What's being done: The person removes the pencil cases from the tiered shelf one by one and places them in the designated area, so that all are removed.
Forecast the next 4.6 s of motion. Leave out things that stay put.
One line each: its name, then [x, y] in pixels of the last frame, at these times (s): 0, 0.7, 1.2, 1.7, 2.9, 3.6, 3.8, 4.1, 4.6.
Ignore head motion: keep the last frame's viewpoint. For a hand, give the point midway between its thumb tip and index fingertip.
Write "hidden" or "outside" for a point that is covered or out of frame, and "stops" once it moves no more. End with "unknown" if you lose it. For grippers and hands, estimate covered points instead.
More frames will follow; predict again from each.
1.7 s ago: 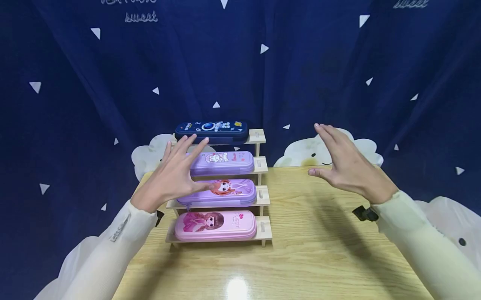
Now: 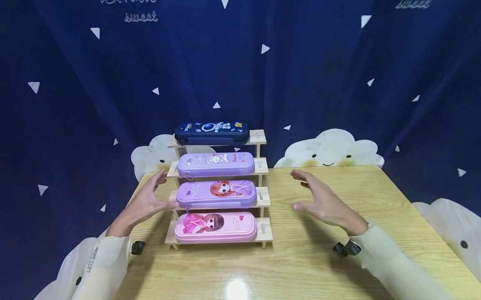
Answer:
pink pencil case with girl picture: [215, 227] [215, 227] [215, 227] [214, 228] [210, 231] [210, 239] [210, 242] [217, 224] [240, 174]
left hand: [174, 186] [183, 197] stops
right hand: [294, 187] [270, 218] [258, 225] [250, 227] [231, 231] [231, 236] [232, 238] [242, 221] [266, 176]

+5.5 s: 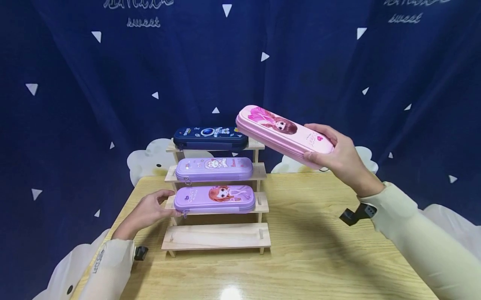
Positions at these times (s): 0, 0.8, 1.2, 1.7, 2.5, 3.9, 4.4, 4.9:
pink pencil case with girl picture: [283, 136] [307, 146] [298, 176] [290, 193] [288, 197] [284, 203] stops
right hand: [306, 141] [324, 153] [312, 182] [302, 198] [298, 207] [316, 133] [277, 149] [248, 186]

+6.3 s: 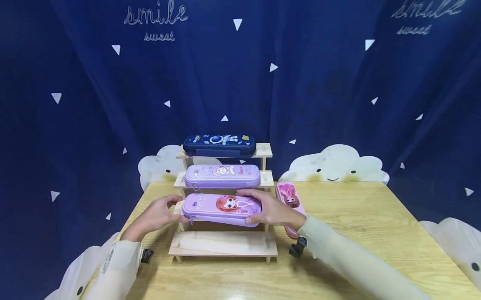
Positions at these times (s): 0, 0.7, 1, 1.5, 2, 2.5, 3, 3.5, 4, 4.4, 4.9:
purple pencil case with red-haired girl picture: [222, 209] [222, 210] [223, 210] [232, 196] [272, 150] [308, 134] [328, 136] [335, 146] [334, 162] [328, 180] [322, 193]
right hand: [243, 207] [241, 209] [244, 208] [256, 195] [295, 152] [324, 139] [343, 141] [349, 152] [346, 168] [340, 184] [333, 197]

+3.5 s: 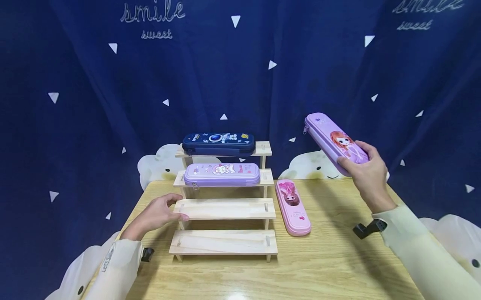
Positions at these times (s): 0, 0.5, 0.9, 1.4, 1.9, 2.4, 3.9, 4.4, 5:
purple pencil case with red-haired girl picture: [335, 144] [334, 160] [326, 179] [321, 193] [318, 202] [313, 204] [302, 212] stops
right hand: [349, 149] [346, 165] [340, 182] [333, 195] [330, 203] [325, 209] [346, 166] [349, 121] [311, 106]

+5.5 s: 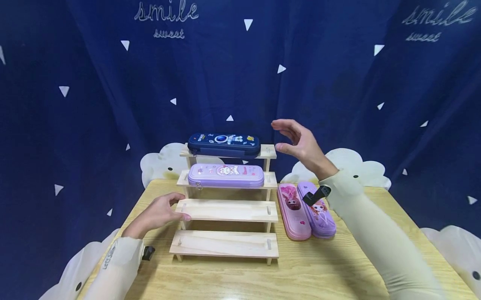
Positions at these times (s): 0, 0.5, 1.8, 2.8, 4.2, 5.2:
lavender pencil case with bunny picture: [226, 175] [226, 175] [225, 178] [229, 181] [282, 131] [347, 133]
right hand: [276, 134] [254, 163] [244, 179] [248, 181] [303, 136] [362, 141]

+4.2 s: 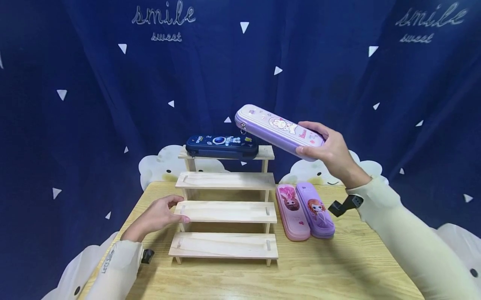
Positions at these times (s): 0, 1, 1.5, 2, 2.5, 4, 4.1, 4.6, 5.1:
lavender pencil case with bunny picture: [280, 132] [343, 133] [359, 152] [358, 173] [352, 193] [334, 207] stops
right hand: [299, 136] [359, 141] [372, 158] [370, 180] [364, 198] [346, 212] [346, 213] [345, 212] [353, 176]

